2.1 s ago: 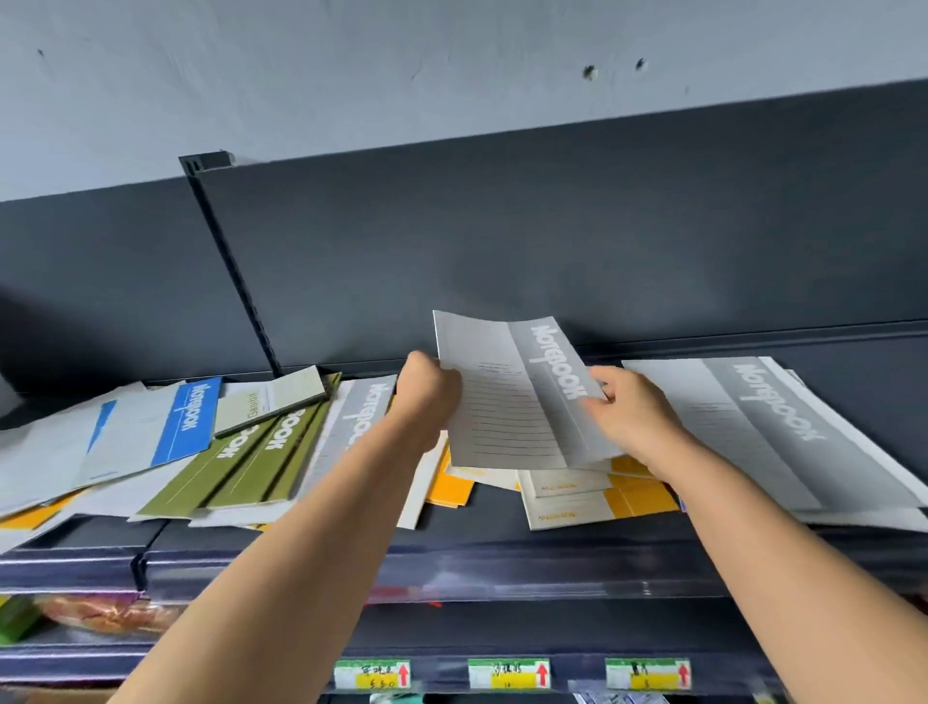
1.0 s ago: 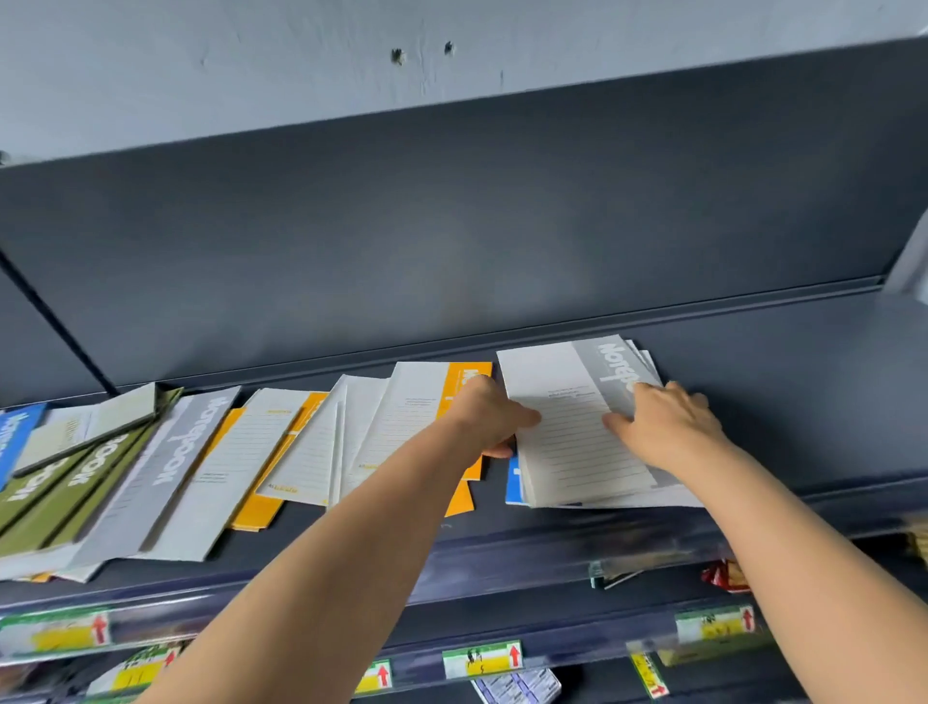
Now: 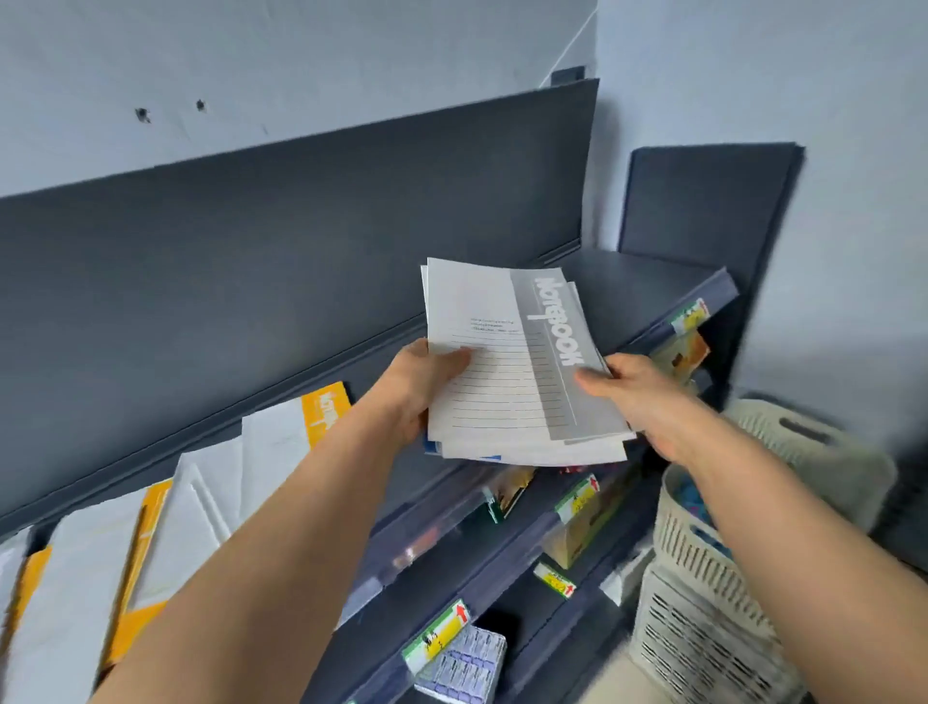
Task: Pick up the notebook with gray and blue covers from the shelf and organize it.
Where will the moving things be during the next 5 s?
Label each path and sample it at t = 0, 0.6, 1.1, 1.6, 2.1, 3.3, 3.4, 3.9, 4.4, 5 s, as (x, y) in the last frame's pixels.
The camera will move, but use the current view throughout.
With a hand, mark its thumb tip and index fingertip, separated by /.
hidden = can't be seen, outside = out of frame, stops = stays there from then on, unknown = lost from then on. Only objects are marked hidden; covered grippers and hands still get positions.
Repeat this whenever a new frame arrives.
stack of gray-striped notebooks: (515, 356) outside hidden hidden hidden hidden hidden hidden hidden hidden
large blue-striped notebook: (464, 451) outside hidden hidden hidden hidden hidden hidden hidden hidden
left hand: (467, 354)/(476, 352) outside unknown
right hand: (569, 371)/(570, 379) outside unknown

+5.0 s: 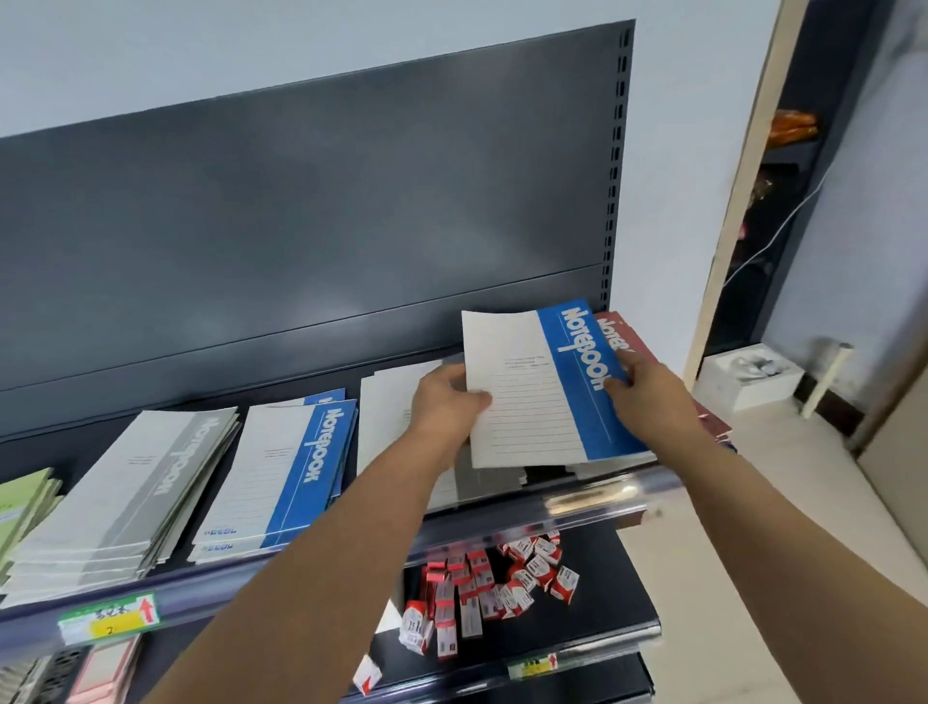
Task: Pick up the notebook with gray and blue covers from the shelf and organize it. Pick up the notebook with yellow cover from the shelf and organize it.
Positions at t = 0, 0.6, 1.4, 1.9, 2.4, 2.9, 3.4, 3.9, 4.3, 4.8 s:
large blue-striped notebook: (548, 386) (603, 383) stops
right hand: (609, 376)/(608, 354) (543, 396)/(534, 377) outside unknown

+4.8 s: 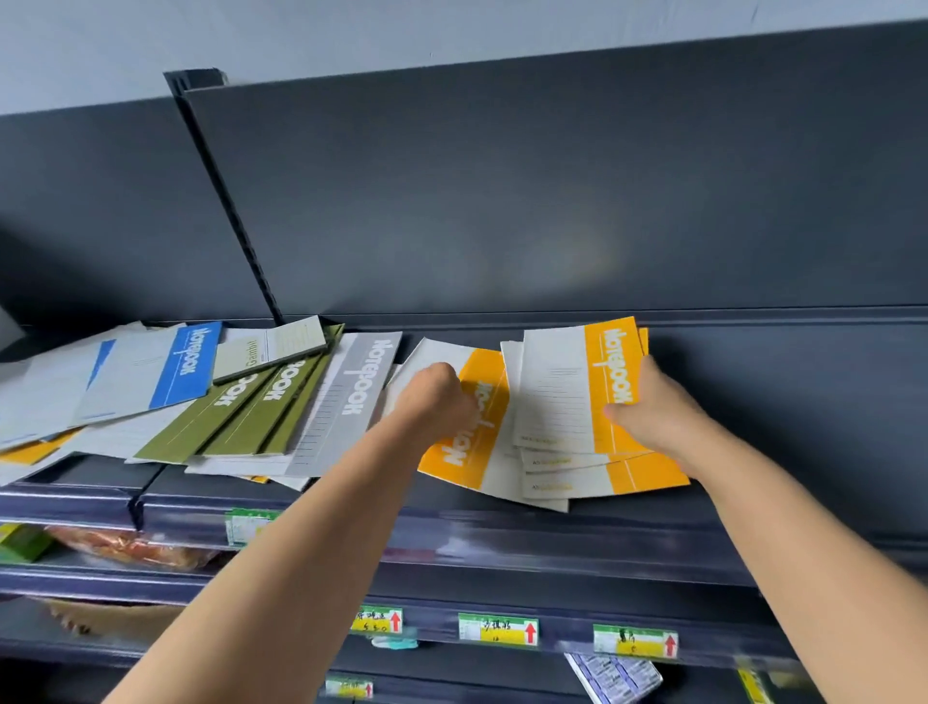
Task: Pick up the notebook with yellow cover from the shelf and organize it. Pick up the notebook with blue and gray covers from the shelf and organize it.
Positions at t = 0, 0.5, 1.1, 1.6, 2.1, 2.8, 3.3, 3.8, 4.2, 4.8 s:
stack of yellow-striped notebooks: (584, 404) (505, 404) (533, 406) (699, 368) hidden hidden hidden hidden hidden hidden
left hand: (464, 394)/(449, 392) (419, 390)/(418, 386) (509, 390)/(494, 383) (672, 342)/(648, 317) outside unknown
right hand: (602, 403)/(634, 358) (526, 421)/(558, 372) (538, 420)/(578, 368) (726, 403)/(745, 352) unknown

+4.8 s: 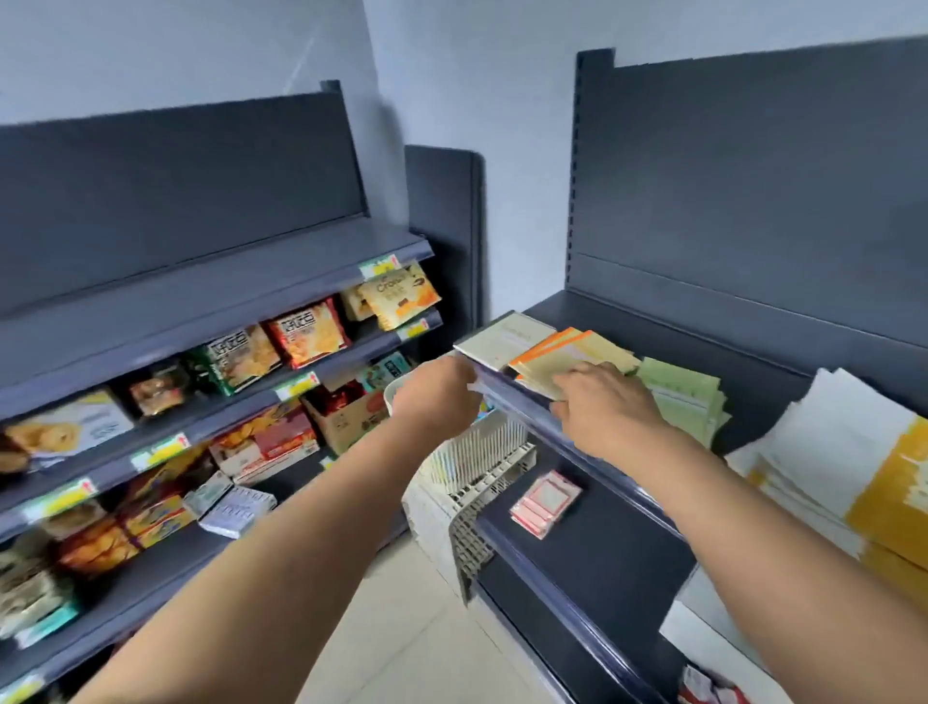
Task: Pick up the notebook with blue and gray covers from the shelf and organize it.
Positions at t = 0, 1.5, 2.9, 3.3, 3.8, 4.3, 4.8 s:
left hand: (473, 389)/(473, 379) outside outside outside outside outside outside
right hand: (555, 394)/(557, 383) outside outside outside outside outside outside

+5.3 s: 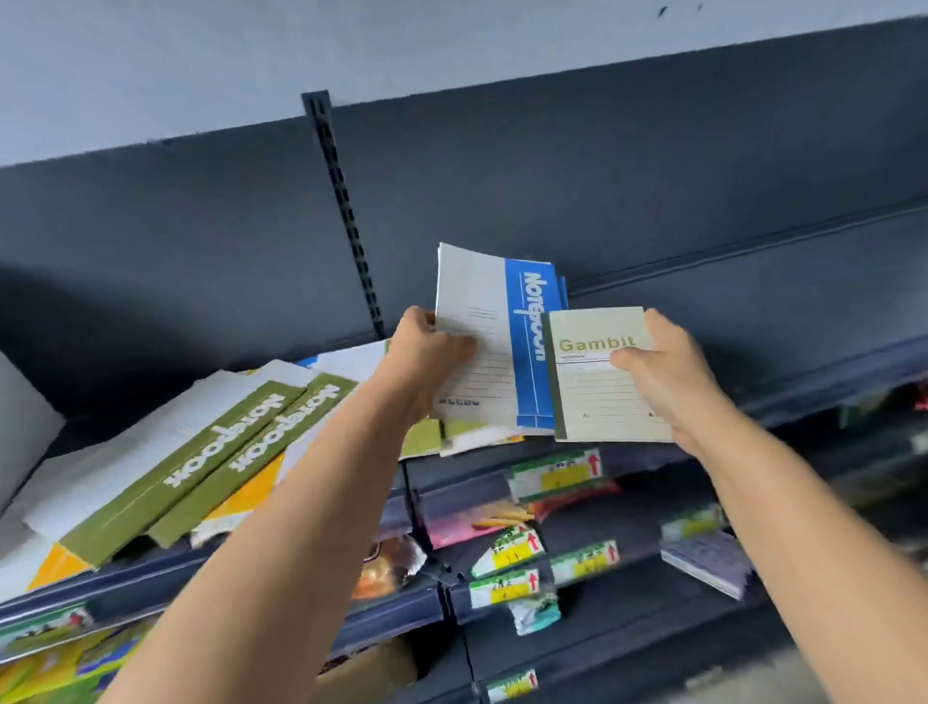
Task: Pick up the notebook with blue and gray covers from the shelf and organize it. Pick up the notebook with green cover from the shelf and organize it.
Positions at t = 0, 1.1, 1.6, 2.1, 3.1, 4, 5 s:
small gray Gambit notebook: (609, 375) hidden hidden hidden outside hidden hidden
stack of olive-green-striped notebooks: (420, 435) (420, 435) (420, 435) (420, 435) (420, 435) (420, 435) (415, 389)

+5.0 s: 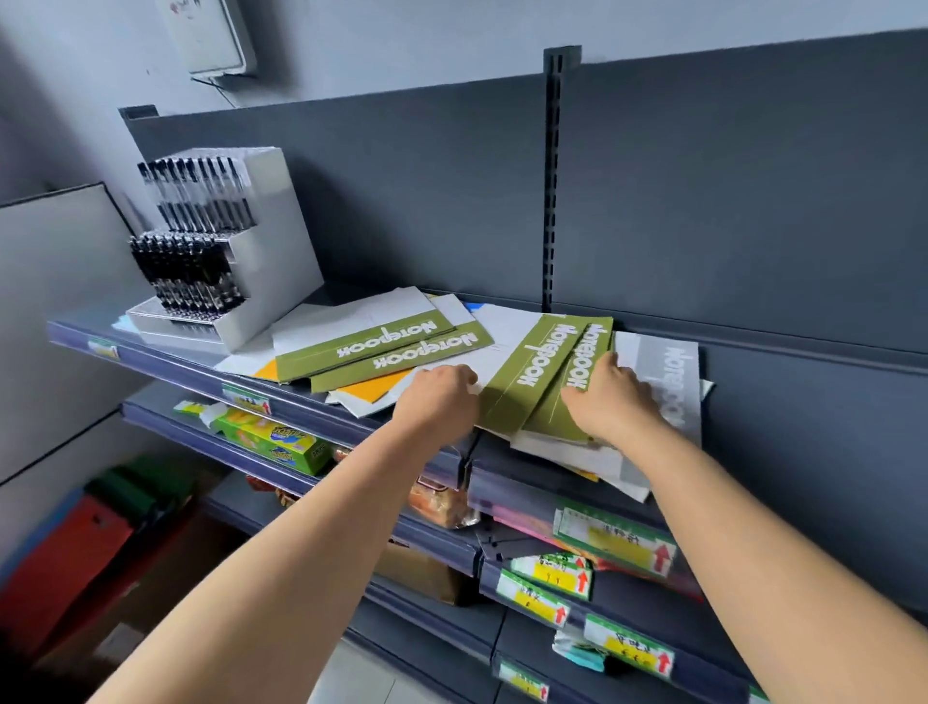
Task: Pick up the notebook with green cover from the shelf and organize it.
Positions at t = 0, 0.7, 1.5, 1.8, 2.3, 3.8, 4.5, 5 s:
stack of olive-green-striped notebooks: (536, 375) (477, 366) (517, 371) (504, 378) (532, 335) hidden hidden hidden
left hand: (461, 391)/(473, 376) (431, 359)/(407, 348) (491, 358)/(478, 365) (466, 360)/(455, 369) (511, 310)/(491, 338) unknown
right hand: (571, 381)/(619, 344) (542, 403)/(600, 356) (551, 378)/(628, 362) (571, 410)/(643, 370) (606, 391)/(639, 345) unknown

